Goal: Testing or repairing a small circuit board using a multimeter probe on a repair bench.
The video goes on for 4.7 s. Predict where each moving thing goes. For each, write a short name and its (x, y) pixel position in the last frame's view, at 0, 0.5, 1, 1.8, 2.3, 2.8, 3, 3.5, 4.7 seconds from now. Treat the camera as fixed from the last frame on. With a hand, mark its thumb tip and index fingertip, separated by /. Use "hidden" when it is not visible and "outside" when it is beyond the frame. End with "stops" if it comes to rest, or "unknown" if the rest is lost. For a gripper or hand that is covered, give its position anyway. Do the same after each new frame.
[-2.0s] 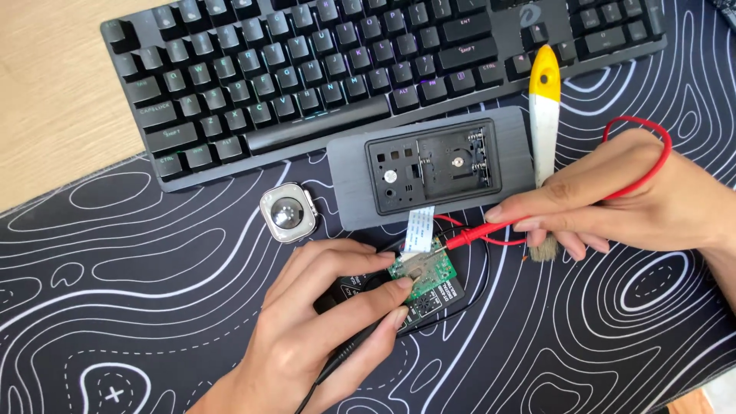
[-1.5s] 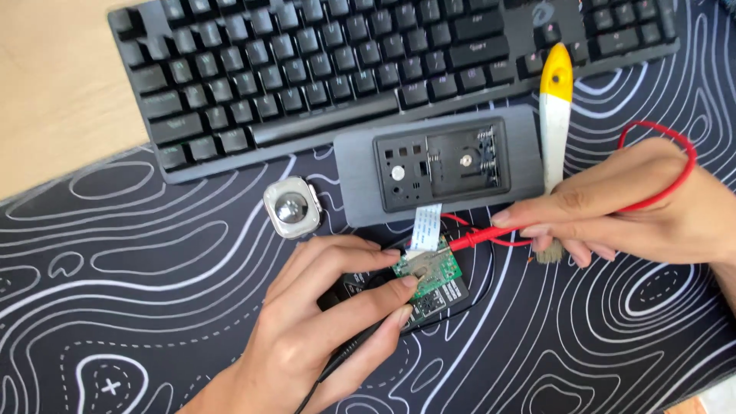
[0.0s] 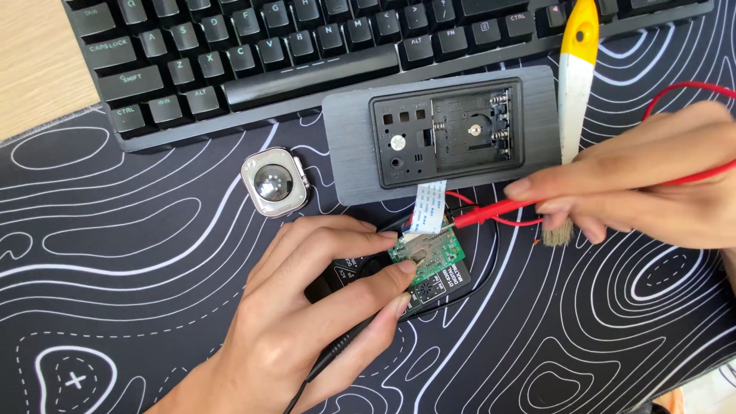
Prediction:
red multimeter probe: (524, 201) (521, 204) (515, 205) (502, 211) (513, 199) (517, 201) (518, 197) (514, 200) (506, 205)
black multimeter probe: (347, 337) (346, 338) (343, 340) (318, 341) (342, 319) (337, 322) stops
left hand: (398, 299)/(407, 272) (396, 300)/(405, 272) (396, 299)/(405, 273) (395, 306)/(407, 271) (399, 294)/(407, 272) (399, 292)/(405, 269) (396, 290)/(404, 267) stops
right hand: (552, 202)/(505, 195) (554, 208)/(505, 204) (541, 214)/(492, 208) (552, 235)/(500, 194) (552, 210)/(499, 187) (556, 203)/(509, 190) (557, 197)/(513, 190) (550, 200)/(507, 190) (526, 217)/(490, 195)

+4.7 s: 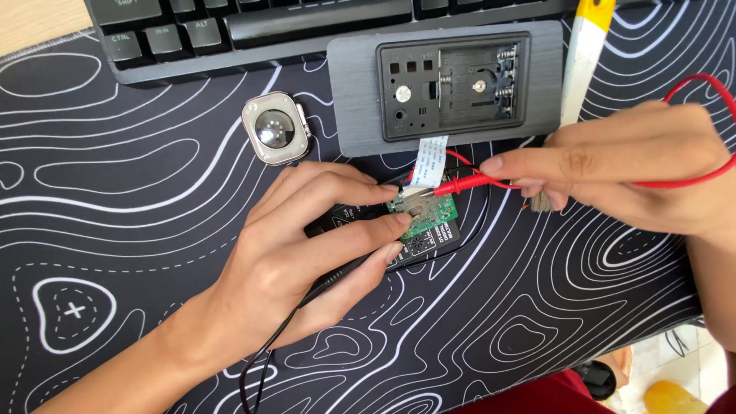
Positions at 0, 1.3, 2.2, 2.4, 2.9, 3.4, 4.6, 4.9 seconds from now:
red multimeter probe: (506, 175) (512, 185) (497, 180) (500, 179) (501, 178) (499, 178) (535, 235) (524, 242)
right hand: (524, 188)/(492, 164) (545, 199)/(507, 177) (552, 174)/(484, 174) (546, 177)/(488, 173) (548, 188)/(491, 167) (546, 173)/(490, 163) (501, 250)/(498, 225) (500, 250)/(490, 224)

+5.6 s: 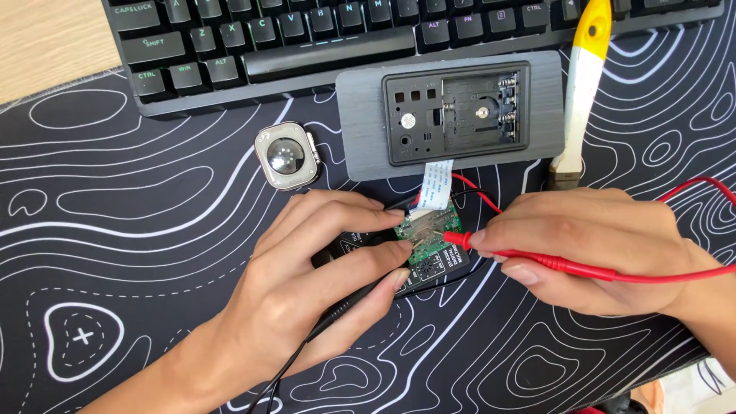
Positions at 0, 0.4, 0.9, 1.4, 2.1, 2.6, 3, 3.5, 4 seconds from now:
red multimeter probe: (529, 256) (529, 238) (528, 223) (530, 229) (531, 228) (532, 213) (520, 220) stops
black multimeter probe: (348, 302) (350, 304) (345, 311) stops
right hand: (507, 266)/(487, 239) (466, 250)/(477, 230) (462, 234)/(475, 218) (463, 241)/(476, 225) (461, 234)/(477, 228) (470, 225)/(476, 219) (458, 233)/(463, 228) (466, 223)/(472, 217) (459, 224)/(464, 217)

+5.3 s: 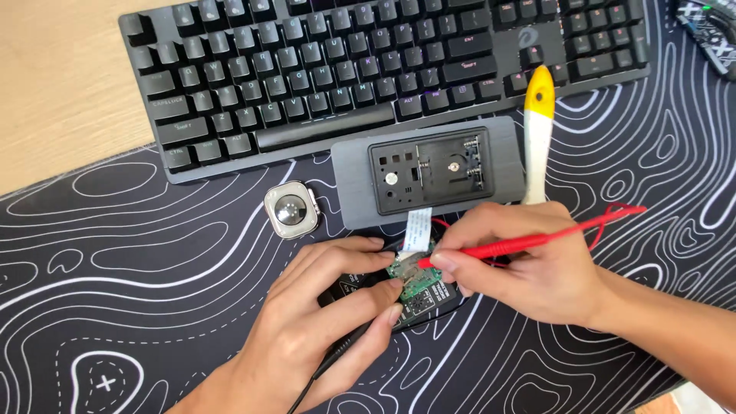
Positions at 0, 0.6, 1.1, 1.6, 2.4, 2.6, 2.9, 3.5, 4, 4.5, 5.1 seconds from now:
red multimeter probe: (485, 251) (486, 249) (486, 253) (487, 286) (485, 271) stops
right hand: (442, 262)/(441, 255) (444, 255)/(446, 258) (442, 261)/(445, 262) (438, 299)/(448, 284) (452, 288)/(446, 271) (448, 283)/(445, 269) (448, 280)/(453, 273) (441, 283)/(450, 279) (442, 282)/(441, 272) (445, 278)/(448, 271) (445, 282)/(440, 272)

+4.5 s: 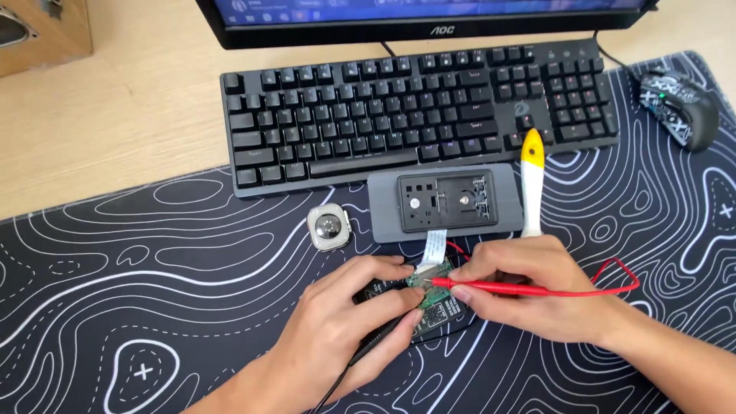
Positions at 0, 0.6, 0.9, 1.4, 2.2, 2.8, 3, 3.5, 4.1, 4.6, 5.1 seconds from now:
red multimeter probe: (489, 286) (489, 289) (488, 287) (497, 283) (492, 277) (489, 280) (490, 277) (489, 281) (495, 280) (492, 281) (501, 277)
right hand: (456, 295)/(459, 290) (456, 298)/(452, 288) (457, 299)/(450, 285) (460, 291)/(458, 284) (454, 287)/(454, 276) (451, 292)/(454, 279) (451, 288)/(454, 276) (451, 294)/(446, 276) (456, 291)/(458, 276) (450, 291)/(452, 276) (455, 284)/(460, 271)

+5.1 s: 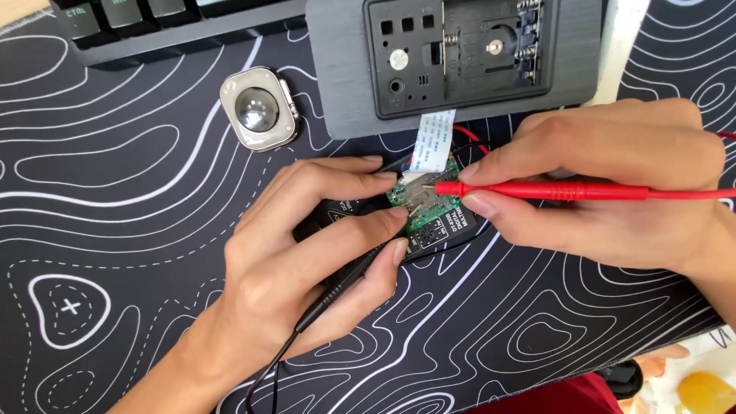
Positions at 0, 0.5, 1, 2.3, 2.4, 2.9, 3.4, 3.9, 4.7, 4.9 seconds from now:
red multimeter probe: (541, 190) (526, 203) (526, 208) (560, 183) (569, 179) (561, 181) (581, 169) (580, 165) (583, 163) (586, 166)
right hand: (464, 197)/(474, 178) (451, 215)/(457, 190) (451, 218)/(454, 193) (475, 193)/(483, 168) (482, 185)/(487, 157) (479, 189)/(483, 159) (494, 176)/(501, 157) (498, 173)/(516, 160) (505, 174)/(522, 155) (506, 179)/(518, 160)

